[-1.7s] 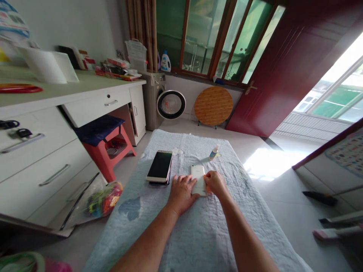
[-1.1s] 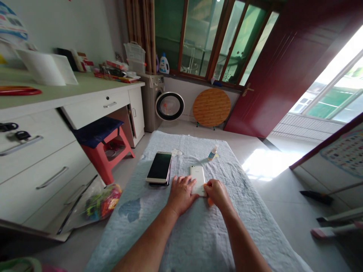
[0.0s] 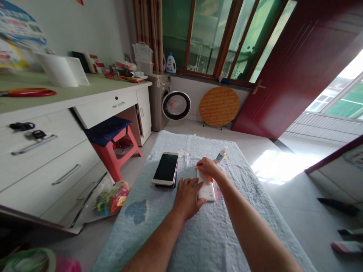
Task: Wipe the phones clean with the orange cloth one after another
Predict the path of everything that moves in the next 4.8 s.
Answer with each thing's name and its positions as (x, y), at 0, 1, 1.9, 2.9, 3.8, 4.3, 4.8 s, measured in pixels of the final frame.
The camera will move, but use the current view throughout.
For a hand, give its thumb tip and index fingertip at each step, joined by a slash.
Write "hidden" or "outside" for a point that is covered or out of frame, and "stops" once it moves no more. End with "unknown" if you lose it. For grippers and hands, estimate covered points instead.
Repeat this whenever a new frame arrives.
orange cloth: (209, 178) (211, 175) hidden hidden hidden (204, 200) (204, 202)
left hand: (206, 200)/(205, 184) (207, 200)/(202, 185) (204, 199)/(196, 174) (205, 199)/(197, 171) (201, 184)/(201, 174) (199, 190)/(204, 185) (199, 190)/(205, 186)
right hand: (199, 168)/(197, 169) (209, 173)/(207, 177) (196, 173)/(195, 176) (205, 176)/(201, 178) (197, 197)/(194, 198) (206, 199)/(204, 202) (199, 200)/(198, 204)

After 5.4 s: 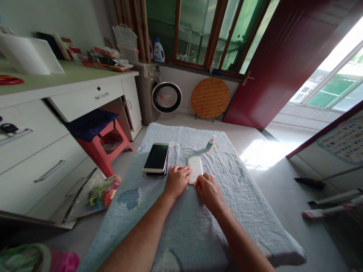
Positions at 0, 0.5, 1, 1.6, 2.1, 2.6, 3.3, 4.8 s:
orange cloth: (196, 184) (199, 182) (202, 181) (200, 157) (194, 169) (196, 157) (191, 173) (208, 170)
left hand: (189, 176)/(194, 171) (189, 176)/(194, 171) (193, 180)/(193, 171) (195, 183)/(194, 170) (196, 183)/(193, 168) (195, 185)/(191, 169) (193, 181)/(190, 166) (195, 184)/(188, 169)
right hand: (198, 183)/(196, 186) (191, 180)/(190, 185) (203, 181)/(202, 183) (200, 158)/(198, 160) (193, 172)/(190, 174) (197, 161)/(194, 162) (192, 179)/(187, 179) (208, 174)/(206, 177)

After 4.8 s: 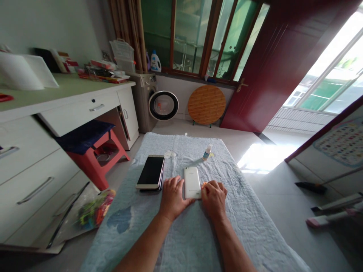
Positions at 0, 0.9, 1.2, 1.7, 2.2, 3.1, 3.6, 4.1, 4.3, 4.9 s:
white smartphone: (192, 182) (192, 183) (192, 182) (192, 181) (192, 181) (200, 178) (193, 183) (193, 183) (192, 183) (198, 180)
orange cloth: (205, 184) (214, 184) (220, 191) stops
left hand: (192, 198)/(185, 183) (183, 187)/(184, 179) (181, 183)/(183, 179) (182, 183)/(183, 178) (181, 181)/(182, 176) (183, 180)/(183, 173) (178, 184)/(180, 174) (180, 188)/(184, 176) (178, 187)/(182, 175) (177, 187)/(181, 175)
right hand: (206, 187)/(203, 191) (213, 182)/(213, 180) (194, 190)/(196, 180) (188, 193)/(192, 183) (185, 196)/(190, 185) (207, 186)/(204, 178) (206, 187)/(201, 181) (194, 191)/(199, 181) (189, 192)/(199, 178) (198, 189)/(206, 175)

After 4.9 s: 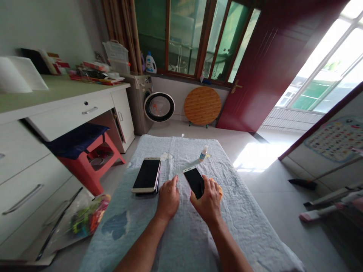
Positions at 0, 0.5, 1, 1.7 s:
white smartphone: (195, 181) (226, 170) (224, 174) (224, 174)
right hand: (195, 191)/(203, 176) (223, 175)/(231, 169) stops

